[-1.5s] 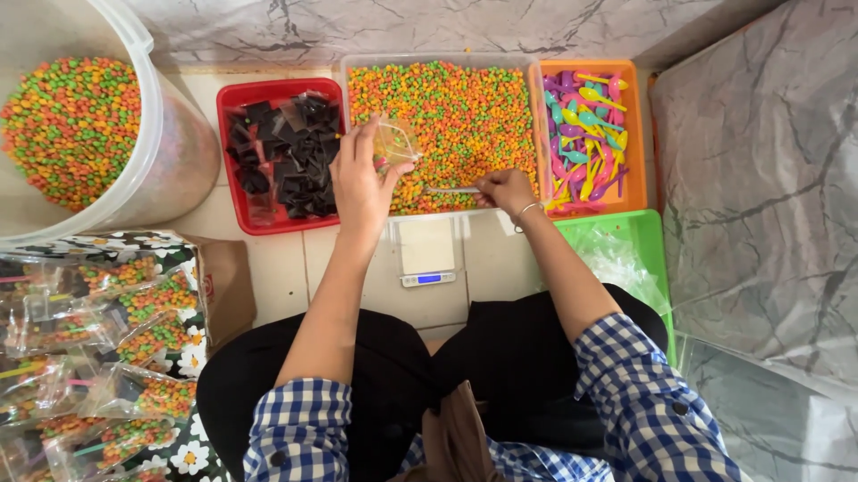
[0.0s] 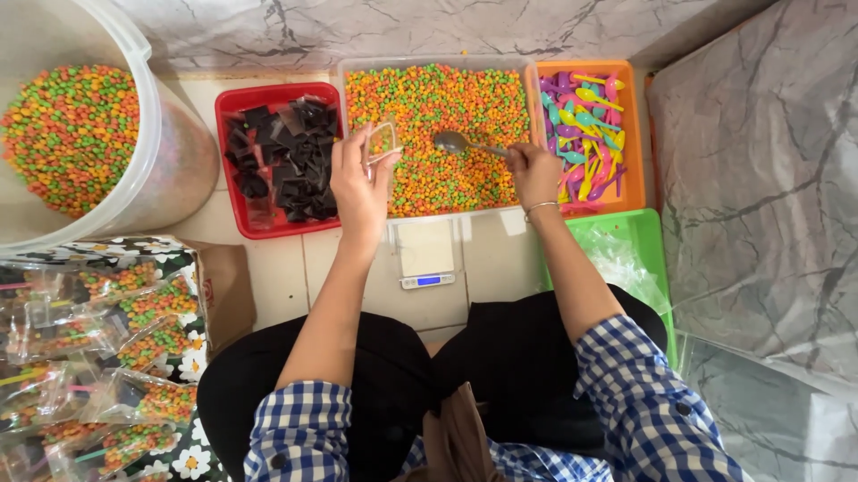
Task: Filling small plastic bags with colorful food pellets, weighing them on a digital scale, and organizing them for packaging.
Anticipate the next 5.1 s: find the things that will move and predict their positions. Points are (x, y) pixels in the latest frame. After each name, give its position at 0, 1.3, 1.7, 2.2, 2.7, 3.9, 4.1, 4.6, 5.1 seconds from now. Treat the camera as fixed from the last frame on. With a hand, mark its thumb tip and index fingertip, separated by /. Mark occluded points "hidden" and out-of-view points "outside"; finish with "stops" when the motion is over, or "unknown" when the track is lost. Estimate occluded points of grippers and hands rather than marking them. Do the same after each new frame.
clear plastic bag of colorful pellets: (382, 145) (403, 160) (405, 157) (407, 155) (397, 149) (448, 208) (456, 226) (459, 251) (488, 180)
metal spoon: (476, 147) (469, 146) (458, 145) (455, 142) (482, 158) (459, 178) stops
left hand: (401, 152)/(372, 127) (422, 186)/(388, 135) (424, 178)/(383, 131) (427, 176)/(385, 129) (414, 160)/(383, 120) (468, 237)/(433, 163) (460, 246)/(449, 195) (470, 298)/(454, 260) (415, 284)/(389, 245)
right hand: (513, 152)/(509, 151) (527, 144)/(522, 147) (517, 147)/(510, 148) (520, 144)/(512, 145) (525, 158)/(522, 158) (439, 256)/(466, 204) (452, 278)/(472, 224) (471, 295)/(482, 272) (494, 205)/(520, 168)

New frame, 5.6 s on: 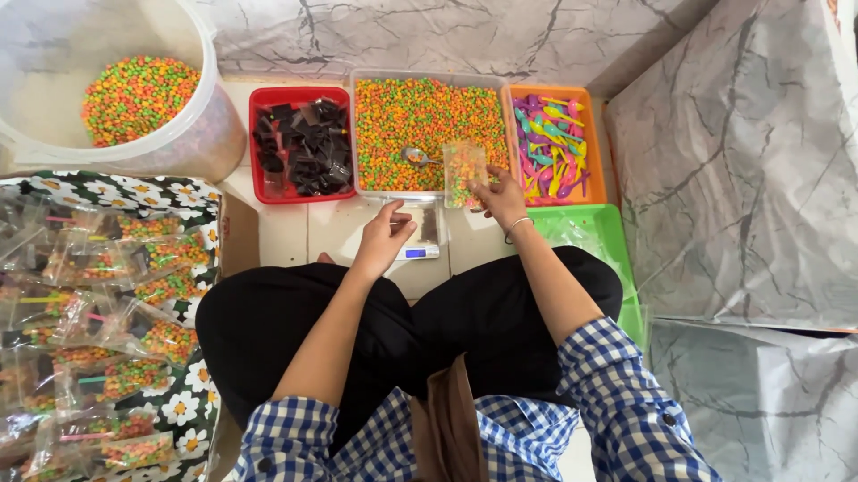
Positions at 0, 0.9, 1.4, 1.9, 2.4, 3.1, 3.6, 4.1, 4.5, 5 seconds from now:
clear plastic bag of colorful pellets: (465, 175) (448, 198) (446, 224) (450, 253) (414, 234) (403, 229) stops
left hand: (415, 226)/(401, 204) (427, 225)/(419, 222) (439, 252)/(424, 253) (475, 291)/(429, 220) (400, 223)/(382, 214) (387, 229)/(355, 229) (354, 223)/(351, 231) (347, 228)/(353, 237) (340, 230)/(343, 238) (358, 228)/(358, 239)
right hand: (471, 184)/(488, 169) (450, 224)/(462, 206) (457, 230)/(463, 228) (469, 240)/(472, 239) (515, 210)/(512, 201) (504, 214)/(508, 212) (516, 205)/(511, 202) (514, 203)/(513, 201) (517, 194)/(520, 201) (516, 196)/(517, 204)

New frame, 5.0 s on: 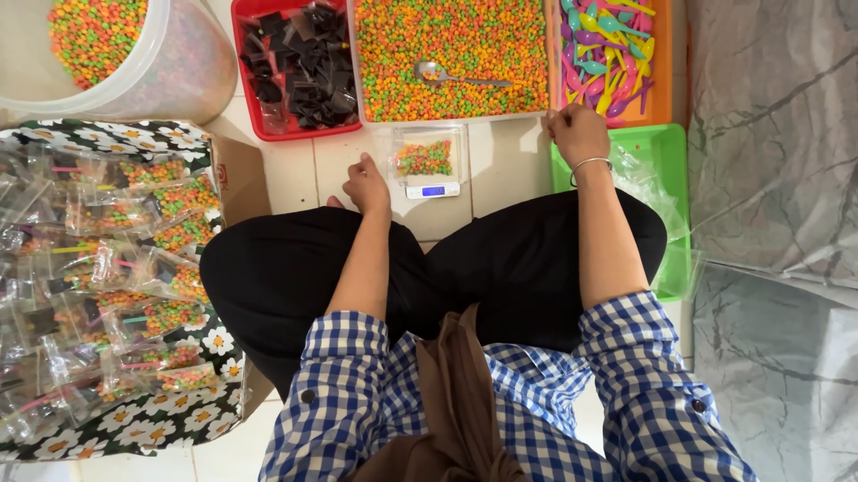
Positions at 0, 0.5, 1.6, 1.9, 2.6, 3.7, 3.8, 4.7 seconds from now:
clear plastic bag of colorful pellets: (417, 157) (418, 157) (266, 56) (162, 20) (157, 15) (367, 115) (392, 137) (578, 283)
small dark brown sachet: hidden hidden hidden hidden hidden (364, 100) (382, 129) hidden
left hand: (366, 153)/(368, 165) (395, 167)/(388, 167) (304, 82)/(217, 10) (194, 35)/outside (185, 20)/outside (409, 140)/(346, 66) (424, 159)/(369, 85) (596, 295)/(605, 264)
right hand: (552, 115)/(553, 126) (549, 118)/(550, 127) (319, 93)/(261, 49) (325, 43)/(304, 35) (321, 58)/(325, 52) (384, 92)/(381, 73) (399, 124)/(399, 104) (610, 312)/(623, 306)

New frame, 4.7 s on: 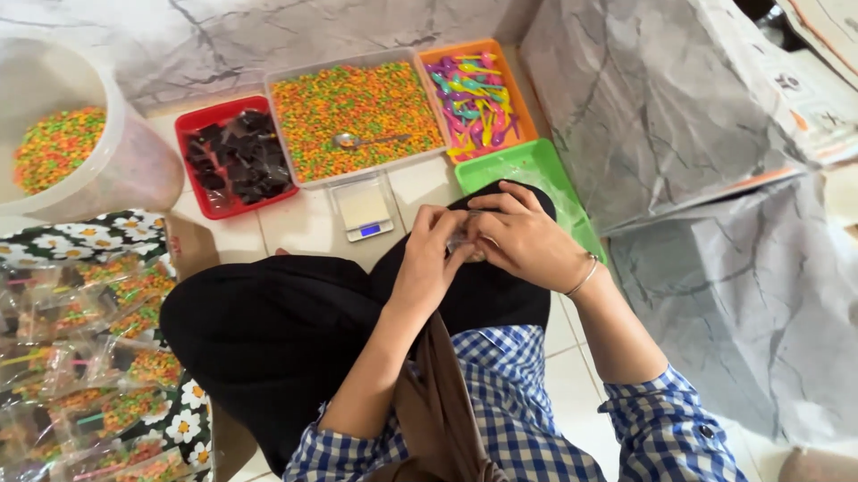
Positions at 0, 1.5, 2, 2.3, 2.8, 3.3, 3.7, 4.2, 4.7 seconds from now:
clear plastic bag of colorful pellets: (463, 244) (488, 273) (485, 267) (487, 267) (487, 273) (484, 272) (485, 274) stops
left hand: (478, 248)/(470, 220) (490, 244)/(488, 237) (489, 246)/(488, 240) (487, 246)/(487, 241) (489, 247)/(489, 245) (484, 257)/(481, 242) stops
right hand: (475, 241)/(483, 235) (502, 248)/(501, 236) (498, 249)/(497, 239) (498, 249)/(497, 241) (494, 252)/(494, 243) (501, 260)/(498, 239) (497, 253)/(498, 244) stops

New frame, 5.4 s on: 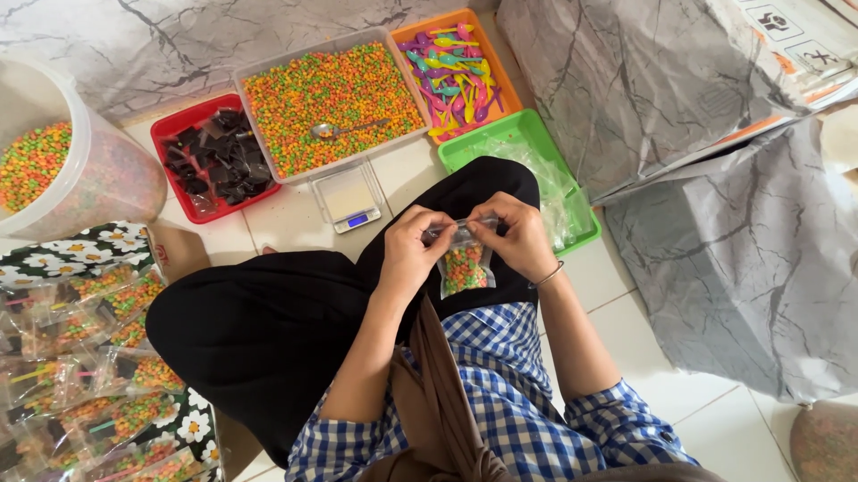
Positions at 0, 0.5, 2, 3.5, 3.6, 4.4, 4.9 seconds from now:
clear plastic bag of colorful pellets: (464, 261) (460, 261) (74, 402) hidden hidden hidden hidden
small dark brown sachet: (461, 238) (459, 241) (64, 405) hidden hidden hidden hidden
left hand: (454, 229)/(453, 224) (458, 234)/(456, 229) (53, 429)/(39, 423) (275, 243)/(266, 248) (314, 241)/(307, 242) (319, 266)/(316, 262) (314, 270)/(309, 267)
right hand: (468, 228)/(470, 221) (466, 233)/(463, 221) (474, 174)/(483, 163) (615, 197)/(618, 198) (635, 227)/(634, 227) (515, 249)/(513, 240) (535, 203)/(541, 204)

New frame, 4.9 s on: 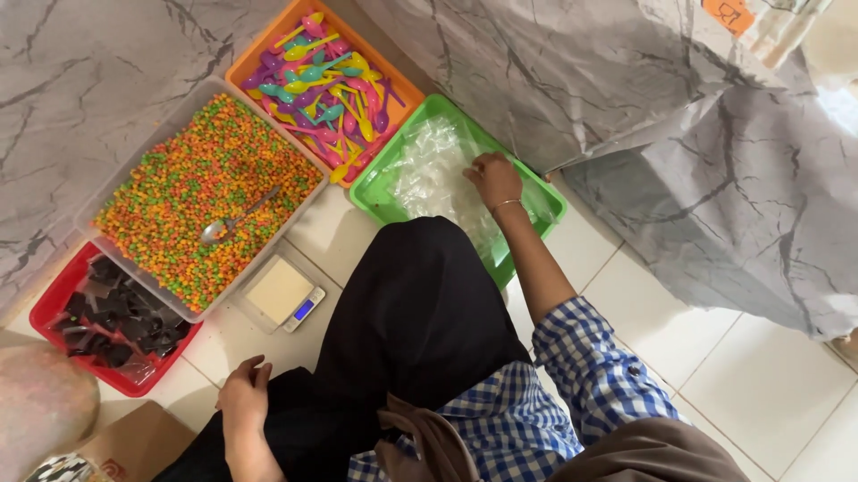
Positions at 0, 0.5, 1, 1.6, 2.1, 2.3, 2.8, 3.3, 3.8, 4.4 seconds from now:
empty clear plastic bag: hidden (460, 158) (469, 203) (416, 358) (421, 395) (425, 407) (433, 404) (428, 385) (441, 402) (437, 364)
left hand: (267, 367)/(262, 361) (263, 366)/(259, 358) (394, 352)/(344, 305) (385, 389)/(374, 385) (392, 441)/(384, 444) (394, 449)/(387, 450) (395, 454)/(405, 440) (393, 423)/(359, 400) (384, 413)/(375, 408) (460, 433)/(385, 389)
right hand: (468, 174)/(475, 169) (479, 178)/(484, 170) (480, 247)/(491, 239) (500, 319)/(508, 283) (489, 339)/(476, 335) (494, 353)/(471, 355) (496, 354)/(475, 359) (475, 349)/(463, 340) (487, 391)/(463, 349) (465, 368)/(451, 342)

